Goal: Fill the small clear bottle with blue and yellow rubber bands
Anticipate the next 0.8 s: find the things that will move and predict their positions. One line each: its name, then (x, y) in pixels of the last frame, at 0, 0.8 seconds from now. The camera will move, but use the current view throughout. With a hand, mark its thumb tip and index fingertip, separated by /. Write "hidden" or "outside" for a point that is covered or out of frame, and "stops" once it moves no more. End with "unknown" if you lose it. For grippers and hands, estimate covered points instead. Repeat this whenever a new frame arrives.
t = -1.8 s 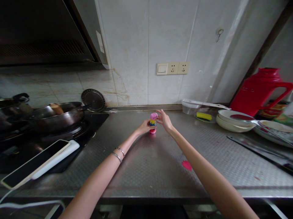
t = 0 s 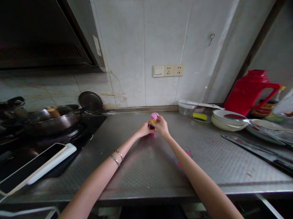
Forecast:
small clear bottle with pink cap and red base: (153, 123) (195, 122)
right hand: (151, 123)/(155, 115) (192, 121)/(198, 114)

